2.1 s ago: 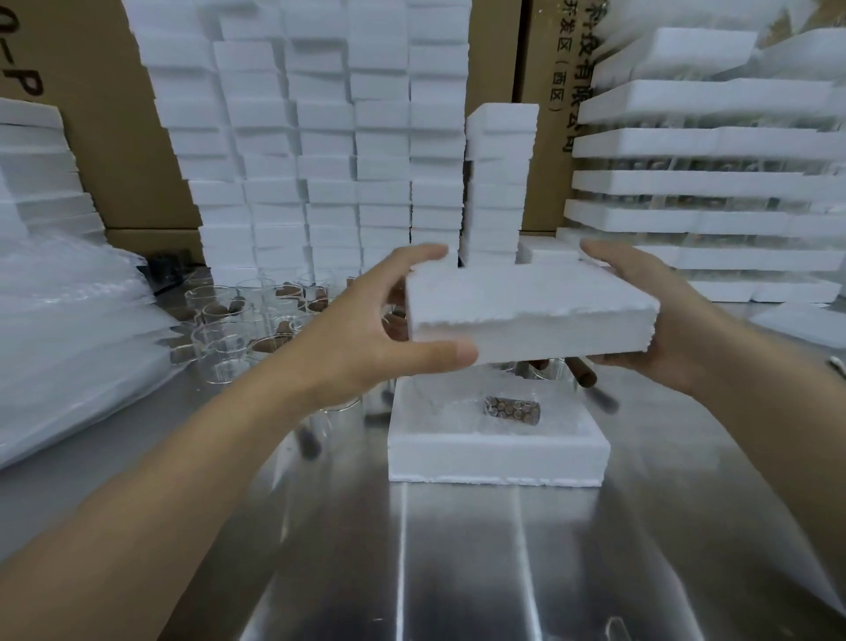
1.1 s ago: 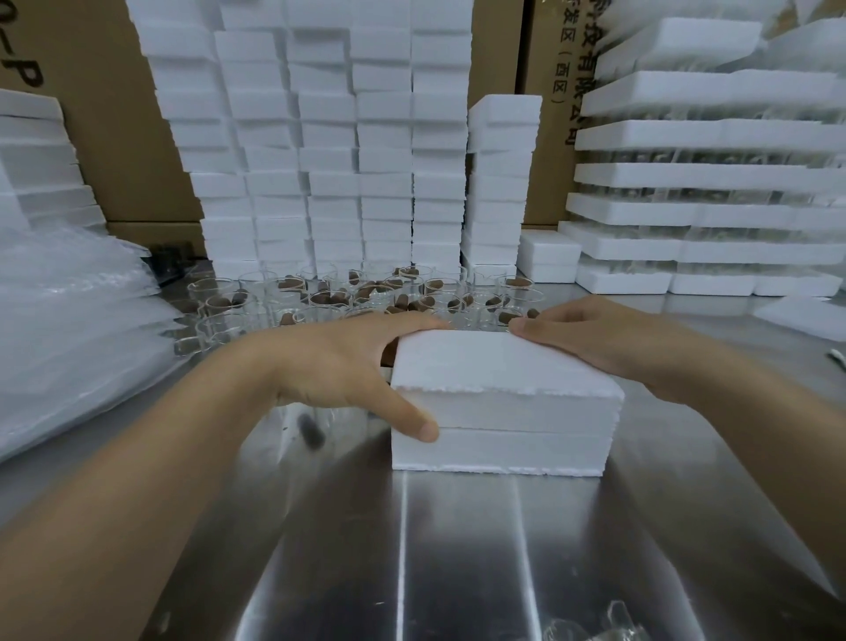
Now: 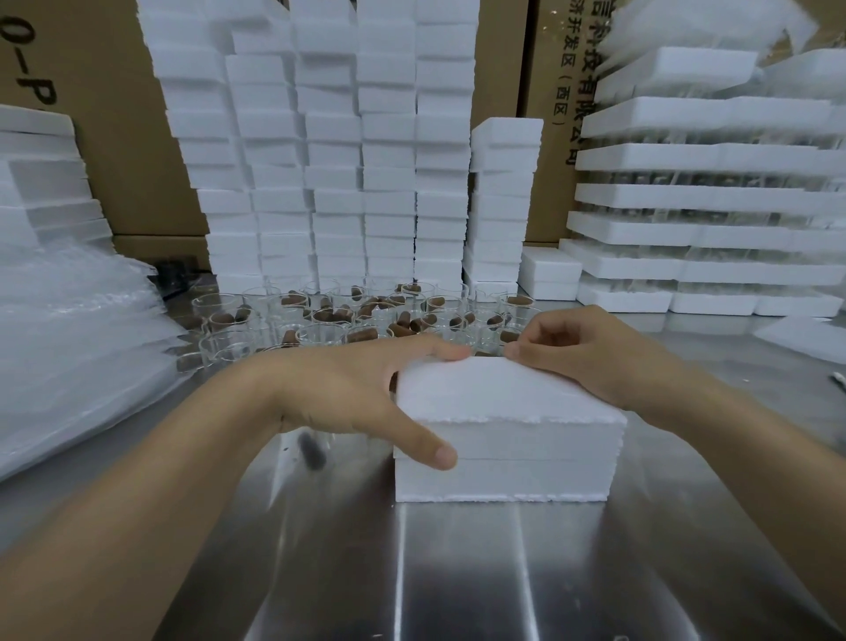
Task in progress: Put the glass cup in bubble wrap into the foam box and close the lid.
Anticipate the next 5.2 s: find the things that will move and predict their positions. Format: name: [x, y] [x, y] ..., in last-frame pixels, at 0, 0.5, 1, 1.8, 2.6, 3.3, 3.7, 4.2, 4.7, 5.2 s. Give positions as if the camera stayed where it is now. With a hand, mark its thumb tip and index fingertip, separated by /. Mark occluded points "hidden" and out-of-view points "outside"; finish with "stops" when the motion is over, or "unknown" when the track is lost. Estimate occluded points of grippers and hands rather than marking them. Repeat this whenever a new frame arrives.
white foam box lid: [510, 407] [512, 407] [466, 322] [518, 262] [520, 277] [521, 280] [528, 265] [655, 216] hidden hidden
white foam box base: [505, 480] [505, 480] [475, 383] [523, 306] [525, 319] [529, 318] [535, 300] [629, 234] hidden hidden
left hand: [447, 455]/[474, 347] [440, 463]/[479, 346] [398, 396]/[435, 300] [464, 363]/[450, 238] [458, 368]/[445, 258] [463, 367]/[450, 250] [473, 357]/[432, 215] [591, 426]/[602, 399] unknown
right hand: [504, 342]/[526, 365] [504, 344]/[518, 362] [527, 352]/[495, 251] [582, 302]/[540, 270] [605, 311]/[549, 273] [598, 319]/[543, 276] [602, 306]/[558, 271] [657, 234]/[711, 219] unknown

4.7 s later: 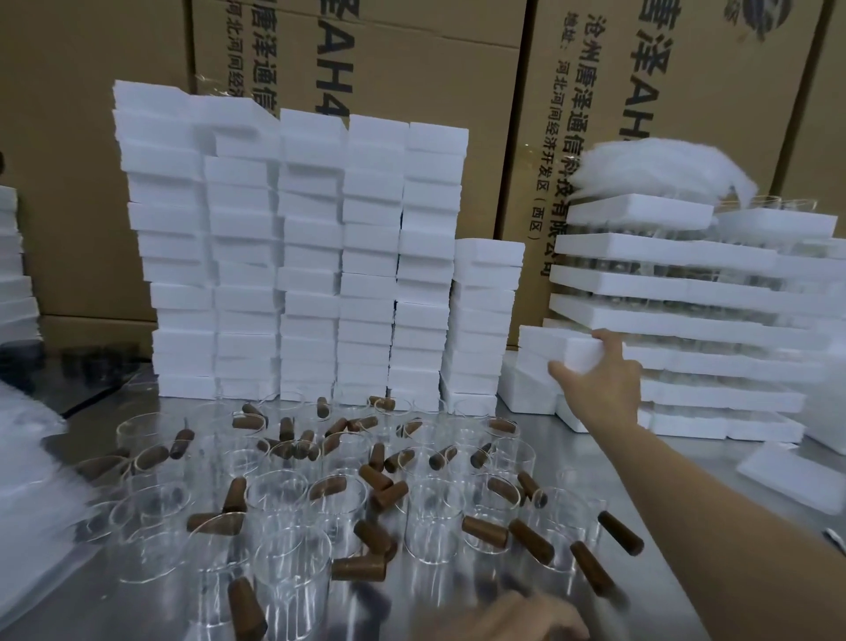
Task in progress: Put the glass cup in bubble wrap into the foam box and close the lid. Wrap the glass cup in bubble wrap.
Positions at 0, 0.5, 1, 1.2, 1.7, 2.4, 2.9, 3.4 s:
closed white foam box: [488, 263] [488, 263] [488, 263] [488, 263] [488, 263] hidden hidden [668, 486]

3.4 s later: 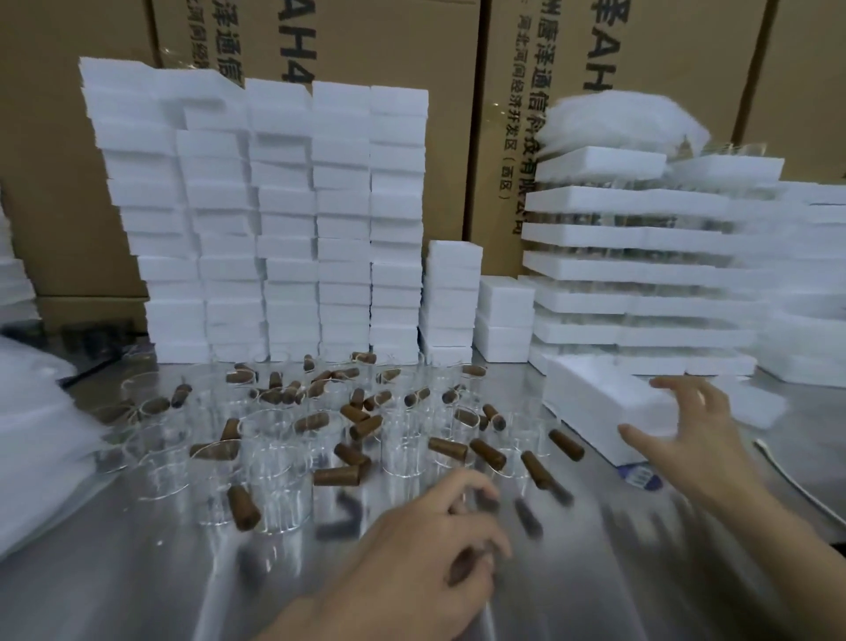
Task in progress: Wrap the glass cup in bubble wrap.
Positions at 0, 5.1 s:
closed white foam box: [611, 407] [593, 393]
left hand: [504, 560]/[515, 548] outside

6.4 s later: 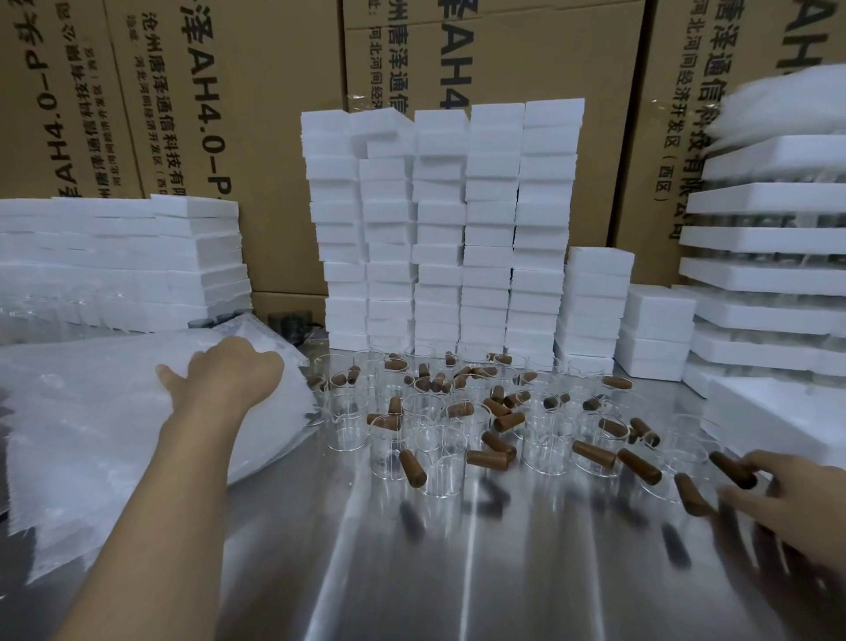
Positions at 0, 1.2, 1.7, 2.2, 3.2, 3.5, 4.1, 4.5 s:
bubble wrap bag: [152, 410] [311, 308] [510, 454] [510, 466] [705, 630] [690, 635] [655, 627] [655, 627]
bubble wrap bag: hidden [202, 345] [708, 626] outside stops
glass cup with wooden handle: [687, 447] [687, 447] [687, 447] [687, 447] [689, 449] [697, 443] [576, 386] [601, 355]
left hand: [253, 356]/[233, 353] [327, 284]/[307, 246] [674, 525]/[653, 473] [635, 536]/[641, 507] outside outside/[721, 587] [608, 436]/[605, 455] [600, 421]/[628, 469]
right hand: [721, 484]/[745, 486] [738, 489]/[760, 490] [721, 468]/[739, 482] [721, 466]/[743, 486] [720, 467]/[743, 487] [741, 449]/[764, 486] [675, 421]/[660, 395] [691, 413]/[681, 390]

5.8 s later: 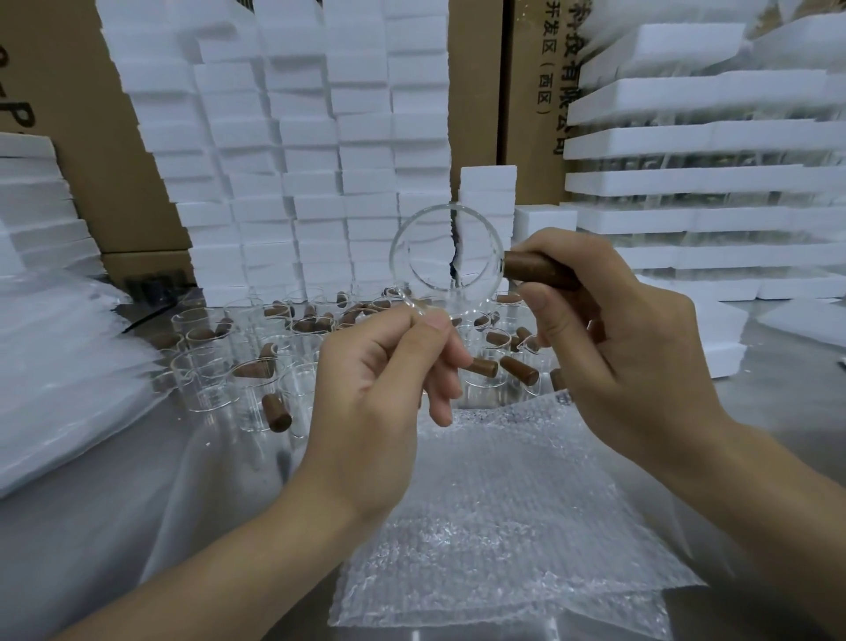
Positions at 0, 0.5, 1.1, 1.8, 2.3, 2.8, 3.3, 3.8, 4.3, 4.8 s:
glass cup with wooden handle: [447, 260] [453, 263] [458, 262] [481, 265] [481, 263] [479, 242] [477, 255] [472, 301] [471, 300] [480, 294]
left hand: [433, 315]/[466, 372] [440, 316]/[471, 374] [445, 318]/[474, 379] [477, 320]/[504, 365] [478, 322]/[502, 371] [454, 296]/[433, 230] [454, 294]/[426, 244] [475, 325]/[437, 230] [483, 343]/[450, 253] [485, 347]/[447, 261]
right hand: [537, 282]/[525, 249] [542, 283]/[534, 253] [544, 284]/[531, 257] [565, 273]/[550, 251] [561, 276]/[544, 254] [562, 237]/[562, 316] [544, 259]/[580, 334] [547, 262]/[586, 343] [509, 310]/[513, 274] [502, 327]/[518, 261]

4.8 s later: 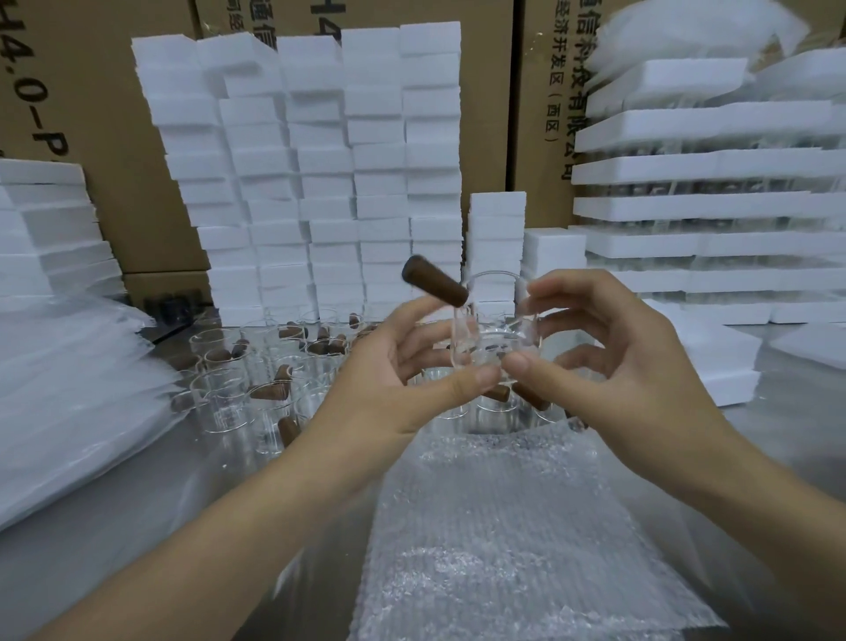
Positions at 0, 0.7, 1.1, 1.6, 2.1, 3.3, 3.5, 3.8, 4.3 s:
bubble wrap bag: [518, 542] [518, 542] [518, 542] [518, 542] [498, 505] [477, 469] [469, 421] [430, 351] [466, 385]
glass cup with wooden handle: [494, 324] [478, 331] [483, 348] [485, 351] [568, 274] [545, 272] [526, 268] [512, 277] [490, 365]
left hand: [500, 377]/[462, 292] [500, 376]/[452, 307] [514, 396]/[471, 288] [494, 392]/[465, 298] [497, 473]/[489, 475] [468, 386]/[470, 398] [435, 331]/[442, 336] [372, 275]/[379, 276] [441, 326]/[446, 317]
right hand: [517, 359]/[531, 293] [502, 383]/[508, 297] [502, 382]/[511, 309] [532, 352]/[518, 366] [596, 303]/[574, 320] [573, 304]/[551, 322] [564, 300]/[541, 320] [545, 309]/[530, 322] [521, 361]/[512, 374]

